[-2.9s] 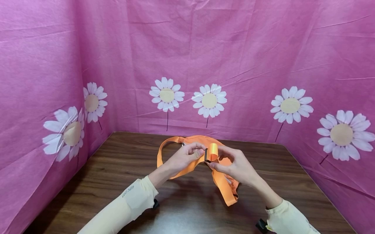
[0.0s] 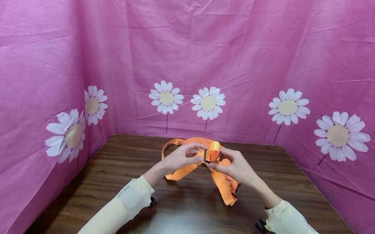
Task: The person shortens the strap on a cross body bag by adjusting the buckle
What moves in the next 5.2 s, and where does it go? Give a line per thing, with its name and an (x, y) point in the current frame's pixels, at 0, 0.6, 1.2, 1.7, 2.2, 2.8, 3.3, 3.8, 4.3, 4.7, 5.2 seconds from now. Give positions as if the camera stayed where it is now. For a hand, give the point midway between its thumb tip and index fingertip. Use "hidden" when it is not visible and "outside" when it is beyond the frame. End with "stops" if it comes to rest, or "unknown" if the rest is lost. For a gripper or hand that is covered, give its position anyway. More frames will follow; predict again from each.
orange crossbody bag: (209, 160) (209, 159) (209, 159) (210, 159) (211, 159) (211, 159) (210, 157) (203, 155) (201, 154) (206, 152) (210, 155)
left hand: (209, 155) (209, 156) (208, 152) (208, 152) (208, 152) (202, 143) (192, 132) (183, 122) (167, 110) (163, 109) (187, 129)
right hand: (215, 165) (215, 162) (216, 163) (216, 163) (219, 159) (224, 158) (228, 158) (219, 171) (216, 182) (235, 168) (232, 156)

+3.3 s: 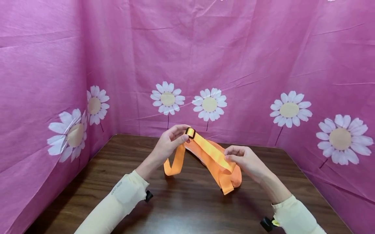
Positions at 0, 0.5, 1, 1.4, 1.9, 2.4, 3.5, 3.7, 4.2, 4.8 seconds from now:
orange crossbody bag: (211, 158) (203, 156) (202, 155) (206, 153) (210, 156) (209, 161) stops
left hand: (193, 133) (184, 123) (168, 111) (164, 110) (188, 130) (198, 141) (195, 146) (195, 147) (196, 149) (198, 152)
right hand: (228, 159) (219, 172) (216, 183) (236, 170) (232, 158) (204, 146) (208, 149) (208, 150) (207, 151) (207, 155)

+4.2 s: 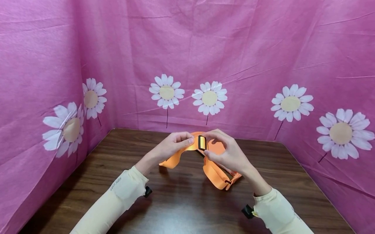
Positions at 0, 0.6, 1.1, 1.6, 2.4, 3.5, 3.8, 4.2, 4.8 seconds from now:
left hand: (197, 144) (198, 147) (199, 146) (195, 148) (199, 149) (196, 153) stops

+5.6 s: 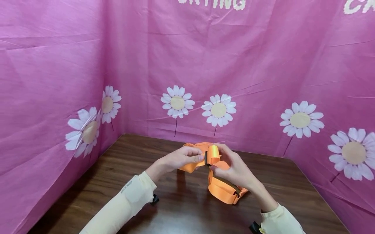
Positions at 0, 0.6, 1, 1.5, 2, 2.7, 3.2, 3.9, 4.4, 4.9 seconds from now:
left hand: (207, 163) (202, 161) (203, 159) (204, 160) (209, 154) (212, 155) (210, 151) (207, 147) (197, 136) (194, 133)

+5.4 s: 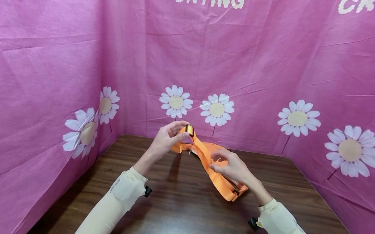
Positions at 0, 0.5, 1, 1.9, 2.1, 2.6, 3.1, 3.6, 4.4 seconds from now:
orange crossbody bag: (213, 163) (218, 168) (218, 169) (220, 170) stops
left hand: (192, 131) (207, 146) (210, 151) (207, 152) (207, 153) (206, 155) (207, 156) (209, 158) (205, 159)
right hand: (214, 164) (216, 153) (214, 155) (218, 155) (217, 156) (215, 158) stops

